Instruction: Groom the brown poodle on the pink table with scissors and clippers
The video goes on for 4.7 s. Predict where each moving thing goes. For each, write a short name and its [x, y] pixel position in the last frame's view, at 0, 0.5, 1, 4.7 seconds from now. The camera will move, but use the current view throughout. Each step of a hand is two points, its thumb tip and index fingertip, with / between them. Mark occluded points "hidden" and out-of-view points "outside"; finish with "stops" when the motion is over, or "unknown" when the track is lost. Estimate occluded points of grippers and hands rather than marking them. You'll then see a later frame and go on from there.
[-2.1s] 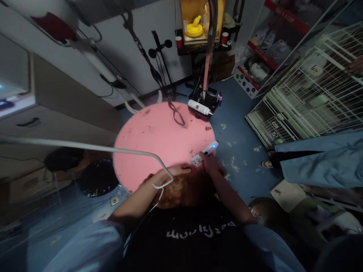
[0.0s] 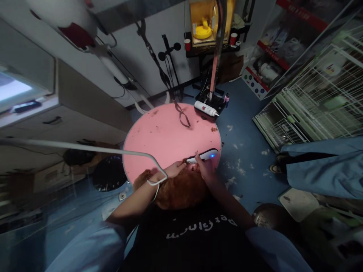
black and white electric clippers: [202, 156] [199, 158] [203, 158] [195, 151]
brown poodle: [178, 190] [179, 190] [180, 191] [180, 181]
right hand: [196, 156]/[196, 160] [192, 160]/[193, 157] [195, 160]/[199, 157] [190, 152]/[192, 152]

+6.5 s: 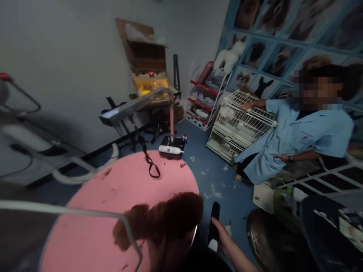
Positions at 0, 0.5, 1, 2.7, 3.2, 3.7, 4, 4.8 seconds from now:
black and white electric clippers: [214, 227] [219, 248] [223, 268] [178, 211] [180, 211] [199, 205] [195, 211] [193, 210]
brown poodle: hidden [162, 212] hidden [153, 203] [159, 199] [146, 198] [146, 199] [152, 191]
right hand: [210, 216]/[206, 220] [215, 246]/[211, 243] [219, 271]/[214, 263] [171, 226]/[175, 220] [176, 227]/[181, 222] [192, 215]/[195, 212] [190, 218]/[193, 217] [188, 213]/[191, 211]

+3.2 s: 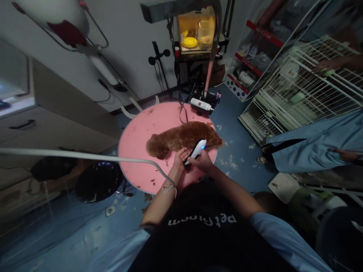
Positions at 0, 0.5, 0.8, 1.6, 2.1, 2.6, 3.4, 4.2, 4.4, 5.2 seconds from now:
black and white electric clippers: [196, 151] [213, 156] [208, 160] [207, 158] [209, 156] [213, 155] [206, 148] [202, 138] [204, 141] [210, 134]
brown poodle: [181, 138] [172, 134] [173, 136] [178, 131] [176, 133] [184, 127] [171, 138] [168, 149] [170, 151] [169, 144]
left hand: [186, 148]/[181, 154] [180, 141]/[177, 144] [180, 140]/[180, 147] [179, 142]/[179, 151] [182, 139]/[181, 149] [188, 139]/[187, 148] [181, 139]/[182, 150] [178, 148]/[182, 157] [180, 149]/[186, 157] [180, 142]/[186, 150]
right hand: [190, 160]/[195, 159] [205, 160]/[208, 159] [203, 162]/[205, 164] [203, 158]/[205, 159] [205, 154]/[206, 157] [211, 154]/[210, 156] [201, 152]/[202, 149] [197, 144]/[203, 147] [199, 146]/[205, 147] [208, 141]/[206, 136]

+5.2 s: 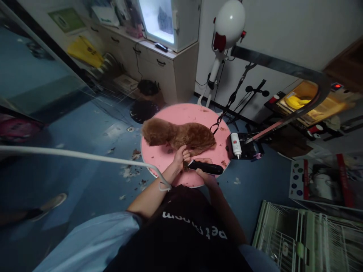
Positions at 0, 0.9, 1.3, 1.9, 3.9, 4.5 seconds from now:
black and white electric clippers: [205, 167] [203, 163] [204, 162] [202, 162] [207, 158] [206, 153]
brown poodle: [179, 136] [181, 134] [181, 134] [181, 133] hidden [190, 130]
right hand: [197, 169]/[202, 164] [196, 165]/[198, 160] [198, 163]/[199, 161] [197, 166]/[199, 160] [199, 159]/[205, 160] [203, 152]/[206, 155]

